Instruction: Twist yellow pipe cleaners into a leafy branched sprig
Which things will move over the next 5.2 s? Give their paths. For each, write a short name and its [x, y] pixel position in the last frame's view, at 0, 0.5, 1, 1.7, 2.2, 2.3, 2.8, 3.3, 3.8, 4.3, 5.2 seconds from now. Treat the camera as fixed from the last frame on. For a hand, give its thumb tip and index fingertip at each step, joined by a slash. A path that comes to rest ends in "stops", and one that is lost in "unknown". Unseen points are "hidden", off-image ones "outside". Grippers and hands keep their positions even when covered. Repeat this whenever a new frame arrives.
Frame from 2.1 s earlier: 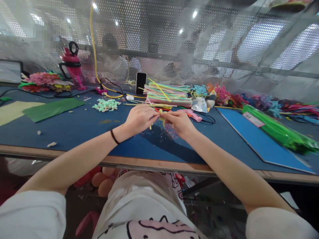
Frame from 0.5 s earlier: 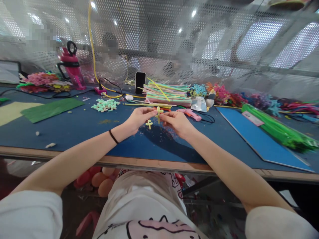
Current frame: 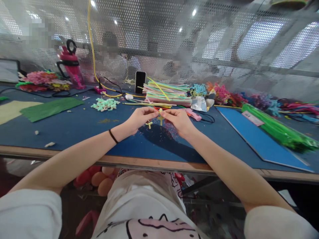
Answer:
small yellow pipe-cleaner sprig: [161, 114] [159, 113] [157, 120] [154, 124] stops
long yellow pipe cleaner: hidden hidden hidden hidden [152, 105] [152, 105] [151, 99] [148, 92] [155, 96] [161, 105] [157, 85]
left hand: [160, 114]/[158, 115] [158, 112]/[155, 113] [149, 125]/[153, 122] [144, 115]/[145, 112] [137, 111]/[134, 107] [136, 110]/[134, 107] [134, 104]/[137, 103] [126, 101]/[126, 96] [133, 107]/[136, 100] [140, 110]/[143, 110] [150, 111]/[150, 112]
right hand: [160, 114]/[159, 116] [159, 117]/[159, 118] [156, 122]/[158, 123] [155, 122]/[163, 127] [155, 123]/[163, 128] [155, 123]/[163, 128] [157, 122]/[162, 129] [158, 123]/[161, 129] [156, 120]/[158, 117] [187, 97]/[184, 101] [161, 113]/[158, 110]

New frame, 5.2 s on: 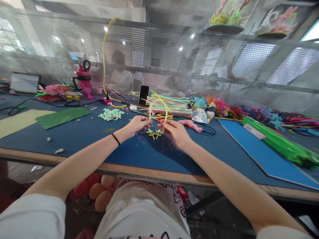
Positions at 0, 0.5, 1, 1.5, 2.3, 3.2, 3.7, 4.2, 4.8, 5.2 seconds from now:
long yellow pipe cleaner: [159, 100] [158, 101] [171, 100] [167, 100] [169, 102] [175, 101] [174, 101] [172, 99] [161, 112] [159, 113]
left hand: [152, 122]/[152, 123] [146, 117]/[145, 118] [158, 124]/[157, 123] [157, 127]/[156, 123] [158, 128]/[156, 124] [162, 130]/[160, 125] [163, 127]/[160, 124] [161, 125]/[161, 124] [161, 129]/[159, 131] [163, 127]/[161, 129]
right hand: [163, 124]/[160, 122] [168, 124]/[165, 124] [168, 121]/[164, 122] [163, 123]/[162, 121] [162, 125]/[162, 124] [160, 129]/[162, 131] [162, 125]/[162, 128] [159, 127]/[163, 131] [158, 132]/[160, 135] [156, 133]/[163, 137]

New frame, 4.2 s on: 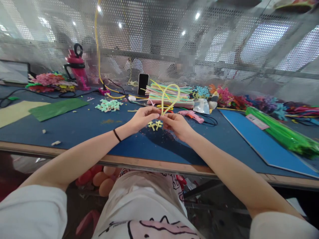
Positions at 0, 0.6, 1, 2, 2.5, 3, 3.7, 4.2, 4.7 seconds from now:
long yellow pipe cleaner: [174, 86] [161, 102] [160, 102] [155, 108] [153, 111] [152, 115] [152, 117] [153, 114] [146, 119]
left hand: [161, 116]/[162, 114] [161, 120]/[160, 122] [164, 118]/[161, 119] [158, 108]/[158, 114] [155, 107]/[156, 109] [152, 107]/[154, 109] [150, 105]/[150, 107] [144, 100]/[145, 105] [153, 111]/[153, 116]
right hand: [160, 117]/[164, 122] [159, 123]/[160, 126] [156, 124]/[164, 128] [155, 129]/[162, 132] [154, 130]/[161, 132] [155, 132]/[162, 134] [156, 133]/[162, 135] [156, 133]/[163, 134] [152, 129]/[159, 135]

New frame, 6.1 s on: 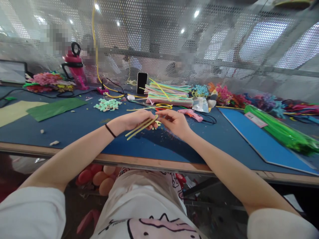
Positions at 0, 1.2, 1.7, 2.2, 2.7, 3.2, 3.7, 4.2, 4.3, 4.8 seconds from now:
long yellow pipe cleaner: [144, 126] [158, 126] [159, 121] [158, 120] [157, 124] [161, 122] [159, 123] [160, 127] stops
left hand: [156, 119]/[157, 125] [159, 121]/[158, 122] [161, 119]/[157, 121] [161, 118]/[160, 122] [162, 122]/[161, 126] [164, 122]/[159, 127] [160, 122]/[159, 124] [161, 127]/[158, 129] [163, 127]/[158, 129] [161, 124]/[158, 125]
right hand: [158, 119]/[156, 115] [160, 118]/[161, 121] [162, 117]/[158, 115] [162, 115]/[162, 117] [163, 121]/[164, 120] [161, 120]/[163, 119] [164, 119]/[161, 116] [162, 122]/[161, 123] stops

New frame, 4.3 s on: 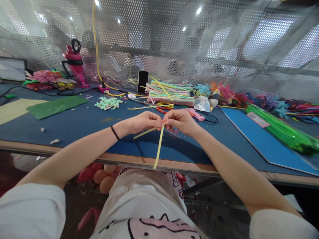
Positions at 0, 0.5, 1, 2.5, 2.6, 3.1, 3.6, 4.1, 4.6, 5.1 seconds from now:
long yellow pipe cleaner: [162, 126] [162, 126] [162, 123] [160, 118] [161, 118] [164, 116] [163, 114] [159, 118] stops
left hand: [165, 126]/[160, 129] [163, 123]/[160, 124] [161, 118]/[160, 121] [162, 113]/[160, 114] [163, 115]/[161, 116] [164, 114]/[163, 118] [163, 114]/[161, 119] [164, 113]/[161, 118] [164, 117]/[164, 120] [164, 118]/[161, 121]
right hand: [164, 122]/[164, 123] [161, 121]/[163, 123] [159, 118]/[161, 120] [160, 117]/[163, 121] [159, 119]/[164, 123] [165, 115]/[167, 119] [166, 111]/[164, 114] [163, 116]/[163, 116] [163, 116]/[163, 116] [168, 119]/[164, 120]

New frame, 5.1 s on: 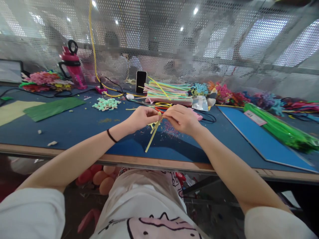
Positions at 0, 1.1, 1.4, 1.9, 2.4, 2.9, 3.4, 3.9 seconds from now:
long yellow pipe cleaner: [159, 119] [158, 120] [161, 124] [161, 123] [163, 121] [164, 117] [163, 121] [163, 113]
left hand: [162, 118]/[159, 121] [158, 116]/[156, 120] [161, 122]/[158, 126] [160, 114]/[158, 116] [160, 111]/[156, 118] [161, 111]/[161, 111] [162, 113]/[159, 107] [166, 120]/[164, 124]
right hand: [165, 119]/[162, 120] [164, 117]/[161, 118] [162, 119]/[164, 125] [159, 114]/[160, 119] [161, 116]/[158, 117] [160, 119]/[161, 119] [160, 114]/[161, 117] [163, 110]/[163, 114]

